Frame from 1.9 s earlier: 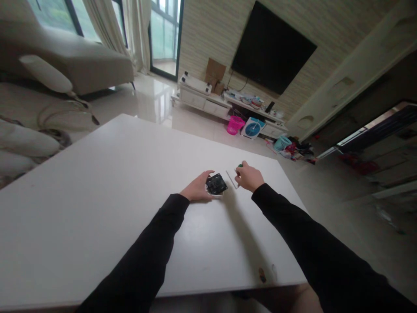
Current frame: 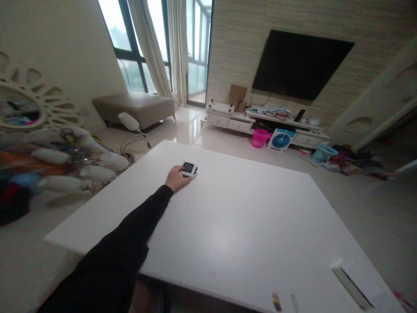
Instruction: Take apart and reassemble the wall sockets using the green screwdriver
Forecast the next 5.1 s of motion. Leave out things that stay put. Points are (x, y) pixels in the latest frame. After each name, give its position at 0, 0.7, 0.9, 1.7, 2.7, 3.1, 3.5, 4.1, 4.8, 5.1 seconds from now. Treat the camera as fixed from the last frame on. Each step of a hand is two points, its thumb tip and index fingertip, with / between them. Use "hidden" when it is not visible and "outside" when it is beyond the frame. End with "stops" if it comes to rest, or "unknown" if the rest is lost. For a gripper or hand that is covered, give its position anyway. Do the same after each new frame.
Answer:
green screwdriver: hidden hidden (396, 281) (312, 257) (265, 259) (274, 254) (271, 260) (275, 249) (283, 246) (279, 245)
black socket module with white base: (189, 171) (167, 171) (161, 171) stops
white square cover frame: (188, 168) (166, 167) (160, 166) stops
double wall switch body: (355, 283) (355, 283) (355, 283) (297, 254) (246, 266) (246, 266) (246, 266) (245, 266) (232, 258) (232, 258)
thin white square cover frame: (357, 280) (357, 280) (357, 280) (301, 253) (246, 264) (235, 226) (214, 223) (218, 224) stops
white rocker plate: hidden hidden hidden hidden (250, 266) (251, 266) (251, 266) (251, 265) (237, 258) (237, 258)
white rocker plate: hidden hidden hidden hidden (241, 263) (242, 264) (242, 264) (242, 260) (228, 260) (228, 261)

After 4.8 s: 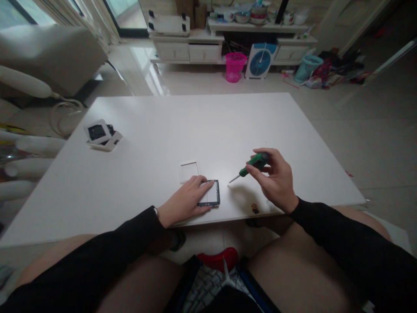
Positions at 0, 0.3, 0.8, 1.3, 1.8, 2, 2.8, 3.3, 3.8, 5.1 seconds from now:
green screwdriver: (251, 167) (248, 168) (246, 173) (246, 178) (245, 180) (240, 190) (243, 181) (245, 179) (244, 181) (243, 182)
right hand: (246, 166)/(251, 153) (251, 158)/(258, 152) (244, 168)/(256, 162) (245, 169)/(258, 169) (244, 176)/(257, 173) (234, 191)/(246, 185) (246, 170)/(256, 175) (246, 172)/(260, 172) (247, 170)/(258, 174) (248, 172)/(258, 176)

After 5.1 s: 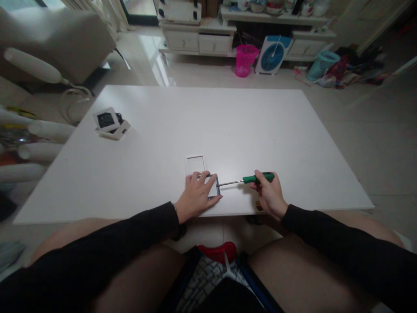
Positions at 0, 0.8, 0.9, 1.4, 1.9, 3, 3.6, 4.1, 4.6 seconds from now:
white rocker plate: (213, 188) (202, 168) (190, 157) (191, 164) hidden (195, 169) stops
white rocker plate: hidden (204, 187) (204, 187) (204, 187) (204, 187) (206, 187) (205, 187) (192, 161) (189, 158)
left hand: (220, 196)/(216, 177) (212, 174)/(206, 159) (201, 163)/(196, 148) (193, 174)/(195, 157) (193, 191)/(208, 175) (210, 202)/(208, 190) (209, 199)/(210, 187) (198, 165)/(200, 159) (192, 158)/(192, 158)
right hand: (255, 169)/(264, 174) (261, 165)/(269, 168) (262, 164)/(270, 167) (257, 167)/(265, 168) (258, 166)/(267, 166) (248, 180)/(257, 171) (249, 174)/(258, 171) (255, 168)/(263, 167) (256, 169)/(263, 168)

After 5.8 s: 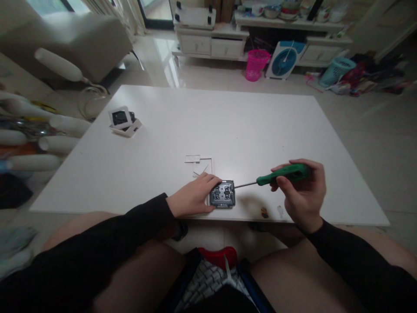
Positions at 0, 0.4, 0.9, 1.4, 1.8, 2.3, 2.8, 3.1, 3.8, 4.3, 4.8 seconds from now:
green screwdriver: (272, 177) (271, 184) (269, 186) (273, 188) (275, 191) (274, 190) (276, 192) (280, 181) (257, 150) (257, 157) (256, 156)
double wall switch body: (223, 193) (227, 195) (227, 195) (227, 195) (227, 195) (227, 195) (227, 195) (223, 185) (223, 171) stops
thin white square cover frame: (204, 167) (204, 167) (204, 167) (204, 166) (205, 168) (194, 163) (187, 161) stops
white rocker plate: (201, 171) (201, 171) (201, 171) (202, 171) (202, 171) (193, 168) (185, 164) stops
left hand: (214, 206)/(224, 186) (219, 208)/(226, 188) (220, 209)/(228, 188) (204, 179)/(208, 159) (206, 177)/(211, 167) (195, 172)/(200, 162) (208, 199)/(215, 172) (218, 198)/(222, 175) (218, 184)/(220, 161) stops
right hand: (275, 176)/(292, 165) (266, 188)/(284, 171) (264, 190)/(282, 174) (267, 193)/(286, 177) (268, 196)/(288, 179) (267, 196)/(288, 178) (269, 198)/(290, 180) (272, 185)/(302, 167) (254, 154)/(268, 136) (254, 163)/(268, 144) (252, 161)/(266, 142)

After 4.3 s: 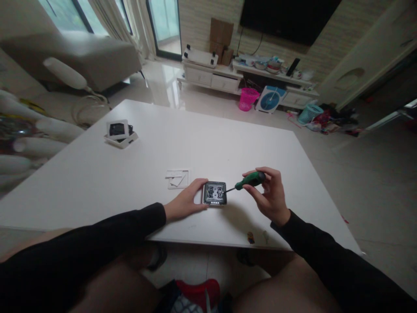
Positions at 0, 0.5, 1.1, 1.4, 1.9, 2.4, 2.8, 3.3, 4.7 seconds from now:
green screwdriver: (246, 182) (245, 180) (242, 180) (240, 176) (233, 179) (235, 179) (235, 177) (235, 179) (231, 177)
right hand: (242, 187)/(255, 172) (241, 185)/(253, 169) (238, 184)/(249, 169) (234, 177)/(245, 170) (229, 180)/(235, 172) (230, 172)/(240, 173) (231, 172)/(237, 170) (231, 173)/(234, 170) (228, 176)/(226, 171)

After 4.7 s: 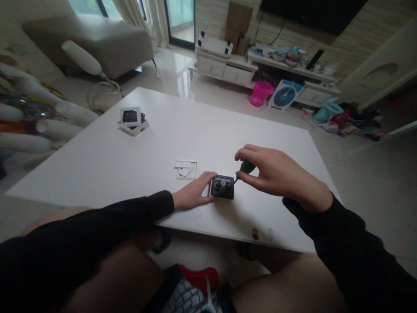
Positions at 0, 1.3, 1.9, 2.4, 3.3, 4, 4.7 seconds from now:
green screwdriver: (242, 171) (242, 171) (243, 173) (244, 173) (242, 170) (246, 161) (237, 180)
right hand: (240, 170)/(237, 165) (245, 172)/(238, 169) (239, 167)/(242, 169) (243, 167)/(241, 168) (240, 168)/(243, 169) (242, 159)/(239, 146) (235, 184)/(233, 185)

